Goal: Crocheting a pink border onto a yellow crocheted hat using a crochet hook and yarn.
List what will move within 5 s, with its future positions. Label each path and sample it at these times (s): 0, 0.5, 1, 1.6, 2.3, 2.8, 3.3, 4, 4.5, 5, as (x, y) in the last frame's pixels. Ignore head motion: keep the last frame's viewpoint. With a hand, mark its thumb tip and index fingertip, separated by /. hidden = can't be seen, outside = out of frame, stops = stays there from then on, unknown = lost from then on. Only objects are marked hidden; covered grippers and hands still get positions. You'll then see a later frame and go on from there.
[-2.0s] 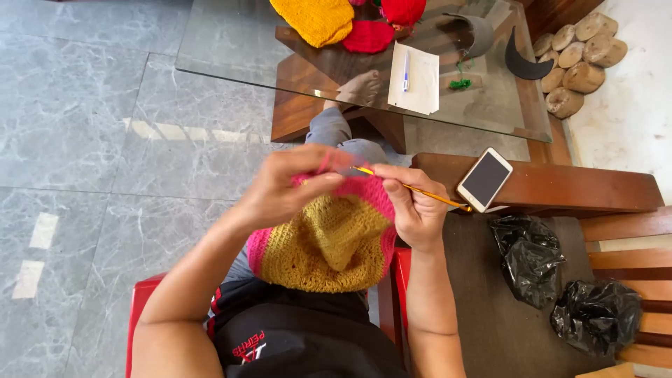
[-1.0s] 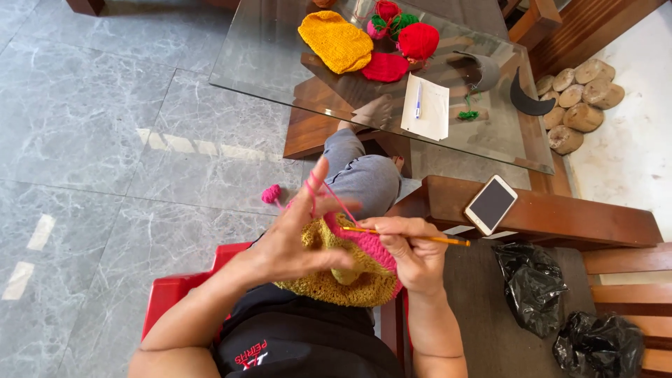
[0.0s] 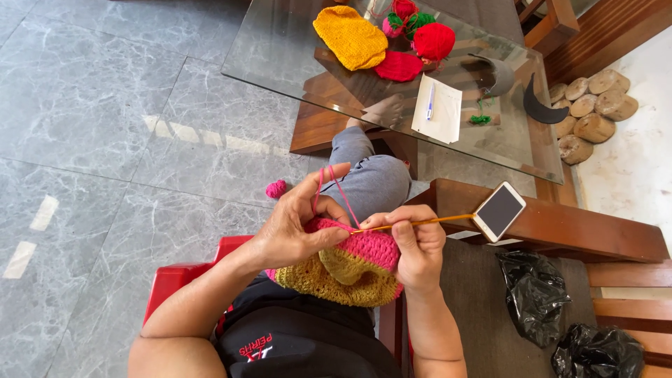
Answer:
gold crochet hook: (414, 224) (386, 267) (405, 254) (367, 244) (417, 239) (407, 252) (406, 256) (409, 229) (403, 246) (385, 252)
left hand: (348, 238)/(346, 165) (355, 253)/(356, 179) (358, 245)/(357, 189) (359, 240)/(347, 173) (349, 239)/(353, 185) (352, 247)/(350, 182) (344, 236)/(345, 186) (346, 229)/(353, 219) (360, 263)/(354, 187) (359, 247)/(351, 188)
right hand: (400, 222)/(389, 220) (357, 252)/(359, 249) (384, 247)/(376, 239) (362, 244)/(353, 240) (410, 240)/(398, 232) (394, 252)/(387, 242) (393, 254)/(385, 244) (411, 229)/(401, 227) (402, 246)/(393, 241) (372, 249)/(371, 248)

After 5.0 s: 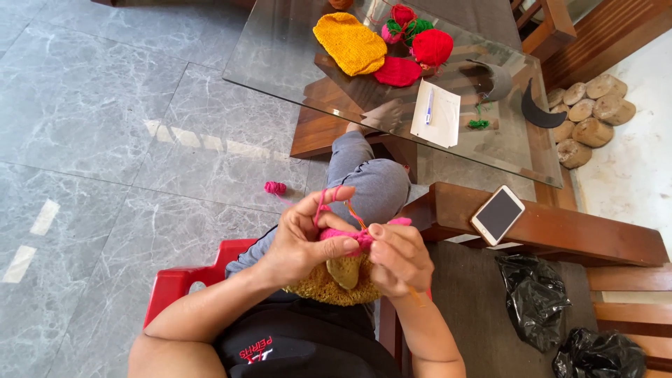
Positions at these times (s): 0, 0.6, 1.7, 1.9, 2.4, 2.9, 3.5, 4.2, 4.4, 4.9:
gold crochet hook: (384, 252) (415, 270) (403, 278) (409, 248) (397, 227) (411, 232) (419, 240) (400, 250) (408, 234) (366, 265)
small pink yarn ball: (275, 188) (270, 195) (274, 194) (271, 195) (270, 201) (270, 198) (280, 192) stops
left hand: (359, 248)/(350, 189) (341, 240)/(351, 201) (324, 245)/(340, 216) (341, 244)/(344, 210) (355, 240)/(349, 203) (336, 220)/(336, 159) (358, 267)/(347, 171) (355, 259)/(356, 182) (347, 249)/(355, 189) (347, 233)/(343, 181)
right hand: (371, 250)/(371, 249) (407, 264)/(401, 259) (393, 274)/(389, 272) (407, 244)/(393, 244) (403, 228)/(393, 226) (413, 230)/(396, 228) (417, 240)/(405, 235) (399, 250)/(386, 252) (421, 234)/(403, 232) (357, 259)/(353, 253)

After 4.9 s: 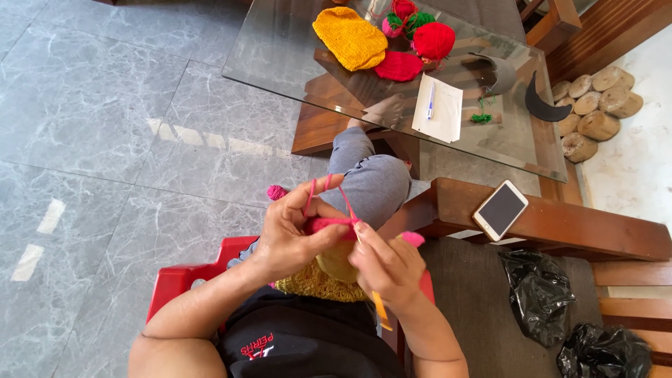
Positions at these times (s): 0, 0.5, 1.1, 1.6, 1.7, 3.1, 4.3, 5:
gold crochet hook: (366, 262) (406, 269) (406, 247) (404, 247) (390, 258) (416, 267) (383, 258) (424, 265)
left hand: (347, 231)/(343, 178) (341, 234)/(342, 193) (346, 237)/(347, 217) (329, 249)/(349, 209) (357, 260)/(351, 189) (347, 237)/(345, 192) (360, 248)/(335, 171) (338, 245)/(347, 185)
right hand: (357, 257)/(354, 251) (399, 273)/(358, 239) (399, 244)/(389, 237) (400, 245)/(391, 240) (377, 254)/(373, 246) (406, 270)/(386, 246) (363, 250)/(366, 244) (422, 269)/(408, 256)

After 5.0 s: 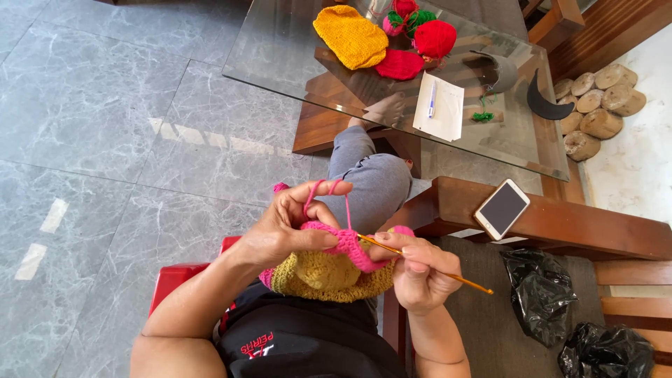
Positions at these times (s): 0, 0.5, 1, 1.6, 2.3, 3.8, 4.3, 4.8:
gold crochet hook: (424, 264) (410, 264) (399, 277) (410, 256) (381, 244) (423, 243) (372, 253) (392, 254)
left hand: (338, 244)/(347, 183) (335, 246)/(353, 192) (327, 239)/(346, 194) (346, 242)/(352, 189) (356, 252)/(354, 188) (348, 241)/(351, 189) (347, 236)/(349, 188) (352, 246)/(352, 212)
right hand: (422, 267)/(409, 255) (404, 269)/(392, 260) (385, 280)/(380, 269) (403, 258)/(392, 248) (371, 242)/(365, 235) (425, 244)/(410, 240) (360, 257)/(359, 248) (381, 258)/(376, 245)

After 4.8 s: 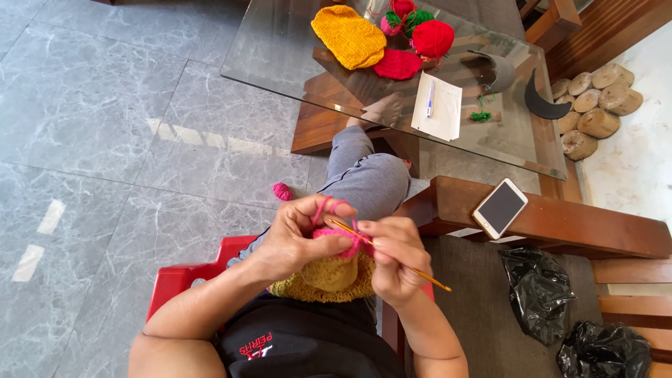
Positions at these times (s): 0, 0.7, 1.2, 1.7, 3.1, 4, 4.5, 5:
gold crochet hook: (391, 255) (398, 258) (369, 256) (371, 253) (375, 268) (407, 275) (393, 288) (410, 268)
left hand: (351, 247)/(351, 212) (353, 276)/(350, 179) (348, 257)/(345, 176) (352, 250)/(350, 181) (351, 237)/(302, 156) (341, 244)/(334, 160) (325, 237)/(338, 169) (335, 246)/(347, 180)
right hand: (380, 258)/(374, 246) (393, 255)/(377, 247) (360, 257)/(358, 253) (364, 258)/(361, 245) (362, 257)/(362, 248) (397, 272)/(393, 264) (386, 287)/(384, 279) (404, 269)/(395, 266)

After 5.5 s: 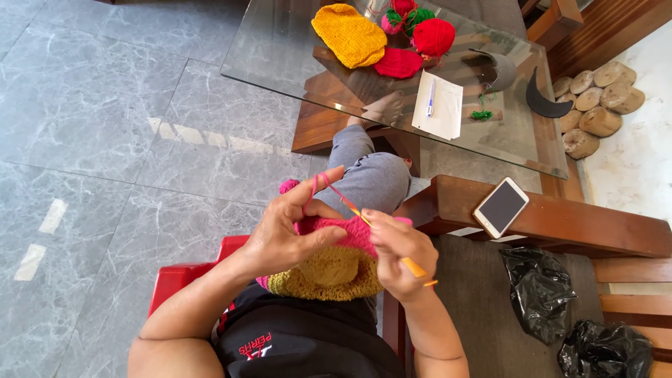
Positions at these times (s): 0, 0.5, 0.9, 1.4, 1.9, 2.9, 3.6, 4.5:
gold crochet hook: (391, 243) (406, 231) (411, 249) (378, 260) (387, 239) (366, 254) (396, 263) (421, 274)
left hand: (344, 237)/(341, 170) (341, 238)/(351, 182) (341, 235)/(346, 185) (344, 236)/(346, 182) (354, 246)/(358, 212) (355, 255)/(322, 165) (352, 247)/(344, 178) (339, 246)/(353, 188)
right hand: (372, 239)/(370, 231) (411, 232)/(396, 230) (400, 247)/(392, 237) (365, 265)/(360, 249) (379, 239)/(370, 232) (355, 254)/(356, 252) (386, 257)/(377, 251) (413, 274)/(411, 264)

